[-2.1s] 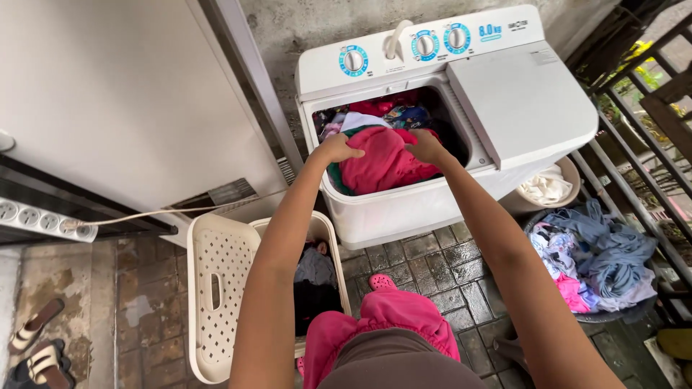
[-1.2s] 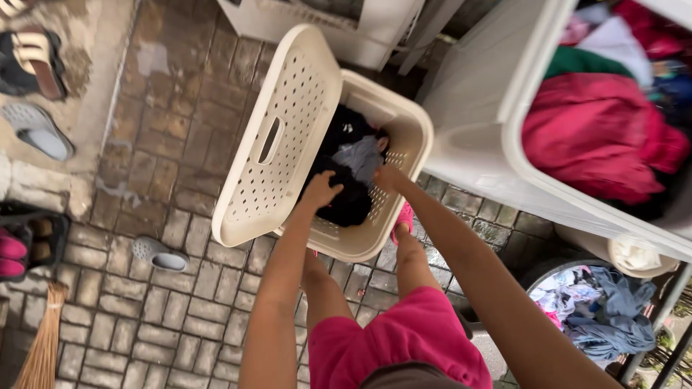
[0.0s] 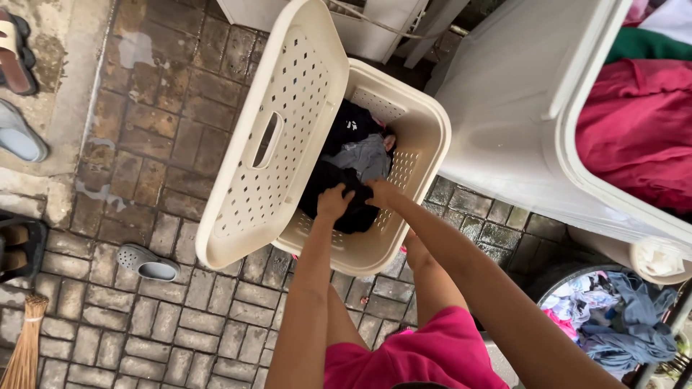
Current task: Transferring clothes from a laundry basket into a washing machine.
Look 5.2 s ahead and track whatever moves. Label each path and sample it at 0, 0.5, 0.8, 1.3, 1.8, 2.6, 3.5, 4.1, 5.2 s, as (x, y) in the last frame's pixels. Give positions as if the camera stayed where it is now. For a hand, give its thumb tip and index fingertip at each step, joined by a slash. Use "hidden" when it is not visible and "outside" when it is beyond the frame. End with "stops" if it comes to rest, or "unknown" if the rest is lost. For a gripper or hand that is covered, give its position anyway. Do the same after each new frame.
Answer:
red garment: (638, 130) (638, 130) (638, 130) (638, 130) (638, 130) (638, 130) (625, 88) (549, 124) outside
long black garment with straps: (344, 197) (375, 206) (473, 224) (681, 178) outside outside outside (609, 137) outside
left hand: (353, 195)/(344, 188) (418, 159)/(411, 140) (451, 161)/(465, 105) (505, 122)/(535, 44) outside (629, 108)/(637, 72) (563, 123)/(574, 44) (534, 113)/(539, 89) (385, 214)/(382, 204)
right hand: (367, 203)/(366, 183) (401, 172)/(387, 151) (524, 122)/(515, 93) outside unknown

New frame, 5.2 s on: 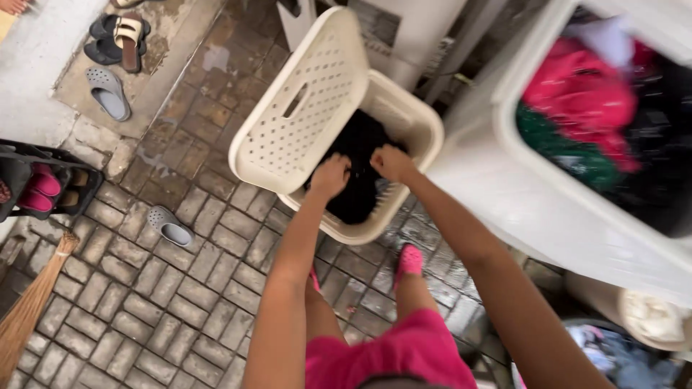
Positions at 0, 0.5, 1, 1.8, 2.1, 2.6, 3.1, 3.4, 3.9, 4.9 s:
small black garment: (357, 173) (364, 179) (382, 146) outside (672, 150) (672, 150) (672, 150) (672, 150) (672, 150) hidden
black garment: hidden hidden hidden (348, 212) (342, 205) (337, 198) (344, 201) (347, 207) (398, 235) outside
left hand: (348, 174)/(347, 166) (352, 205)/(347, 194) (369, 172)/(350, 129) (641, 131)/outside (459, 125)/(458, 90) (342, 220)/(338, 208) (336, 212)/(340, 191) (334, 190)/(345, 157) (420, 120)/(419, 97) (580, 1)/outside
right hand: (371, 164)/(375, 164) (356, 198)/(363, 194) (382, 123)/(384, 118) outside (650, 136)/(631, 127) (354, 215)/(359, 214) (349, 206)/(359, 194) (349, 177)/(347, 161) (432, 157)/(445, 100) outside

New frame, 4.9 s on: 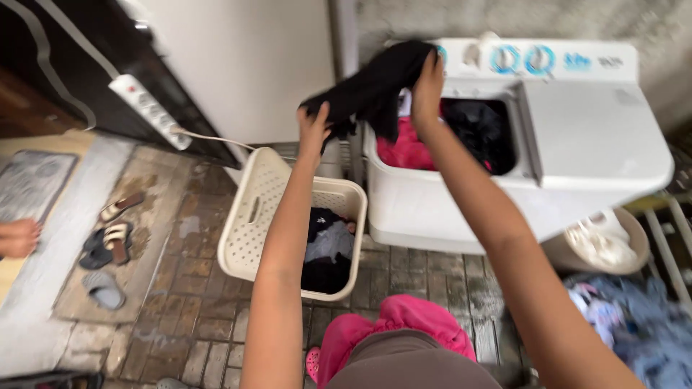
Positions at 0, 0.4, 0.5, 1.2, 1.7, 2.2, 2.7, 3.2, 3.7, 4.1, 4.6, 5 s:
black garment: (373, 92) (467, 129) (458, 145) (443, 182) (478, 138) stops
black shorts: (324, 276) (324, 276) (324, 276) (324, 276) (324, 276) (326, 278) (332, 274) (328, 274) (333, 271) (321, 211) (353, 124) (463, 75)
left hand: (324, 107)/(313, 108) (436, 159)/(433, 141) (438, 167)/(436, 146) (425, 199)/(427, 172) (399, 162)/(399, 159) (327, 283)/(325, 281) (321, 282)/(324, 283) (324, 279)/(327, 276) (330, 274)/(325, 251) (324, 223)/(316, 204) (327, 110)/(318, 103) (439, 53)/(431, 52)
right hand: (432, 54)/(429, 49) (489, 133)/(491, 127) (473, 156)/(480, 144) (446, 209)/(450, 184) (398, 145)/(402, 147) (333, 276)/(334, 275) (340, 282)/(342, 281) (339, 284)/(335, 280) (335, 263)/(332, 260) (321, 186)/(315, 183) (397, 74)/(392, 66) (524, 32)/(526, 5)

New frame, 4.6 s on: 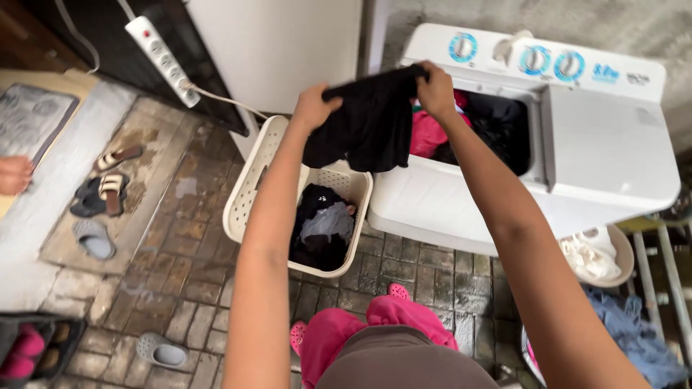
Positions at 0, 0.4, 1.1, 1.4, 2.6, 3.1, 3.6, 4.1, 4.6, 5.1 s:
black shorts: (368, 121) (482, 85) (501, 155) (501, 155) (501, 155) (501, 155) (501, 155) (501, 155) hidden hidden
dark brown-black garment: (322, 253) (322, 253) (322, 253) (322, 253) (329, 239) (360, 142) (501, 92) (458, 151) (480, 158) (480, 158)
left hand: (343, 105)/(335, 96) (462, 60)/(454, 57) (363, 148)/(361, 147) (321, 240)/(318, 237) (328, 255)/(322, 236) (352, 149)/(336, 122) (474, 87)/(460, 78) (436, 153)/(430, 143) (329, 223)/(328, 222) (331, 245)/(319, 233)
right hand: (418, 77)/(414, 68) (549, 50)/(555, 23) (415, 143)/(422, 147) (337, 217)/(341, 216) (332, 236)/(328, 228) (372, 130)/(375, 117) (540, 82)/(562, 62) (460, 136)/(465, 126) (342, 209)/(341, 205) (340, 241)/(341, 234)

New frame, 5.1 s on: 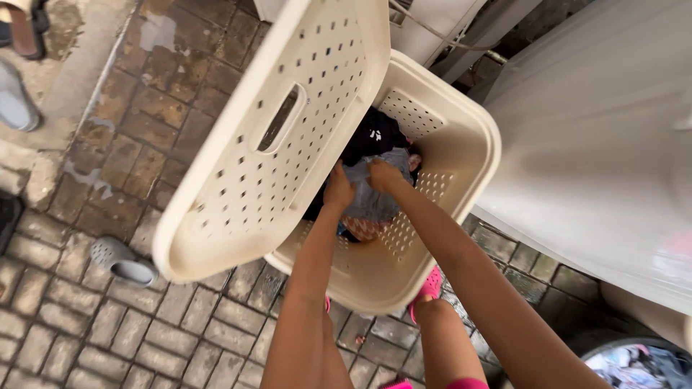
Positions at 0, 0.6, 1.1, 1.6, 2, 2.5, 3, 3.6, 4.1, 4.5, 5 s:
black garment with white logo: (374, 135) (373, 147) (511, 102) hidden outside stops
gray garment bundle: (371, 189) (371, 189) (371, 189) (371, 189) (371, 189) (371, 189) (382, 188) (376, 179) (413, 172) (549, 102) outside
left hand: (352, 184)/(338, 160) (383, 169)/(375, 161) (462, 124)/outside outside outside outside (383, 201)/(376, 171) (364, 211)/(357, 192) (408, 194)/(377, 154) (552, 14)/outside unknown
right hand: (367, 181)/(370, 167) (381, 174)/(382, 147) outside unknown

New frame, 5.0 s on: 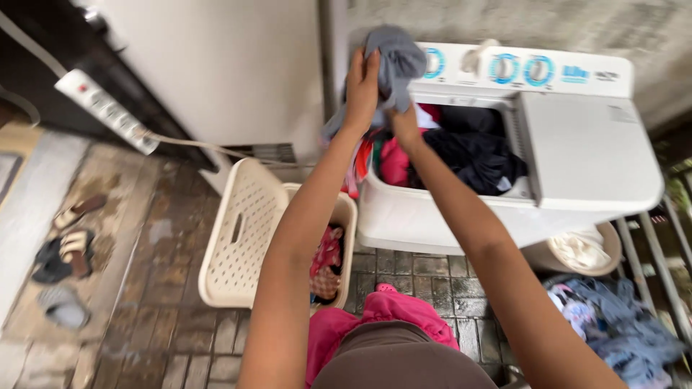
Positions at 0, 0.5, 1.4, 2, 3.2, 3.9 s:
gray garment bundle: (387, 76) (453, 137) (479, 156) stops
pink patterned garment: (328, 251) (328, 251) (328, 251) (343, 258) (393, 102) (425, 156)
left hand: (378, 55)/(382, 53) (436, 120)/(420, 98) (289, 242)/(279, 239) (336, 292)/(334, 290) (386, 119)/(366, 95) (330, 196)/(314, 167)
right hand: (391, 110)/(395, 90) (470, 129)/(496, 111) (295, 233)/(296, 224) (349, 279)/(347, 274) (424, 85)/(426, 81) (347, 169)/(348, 163)

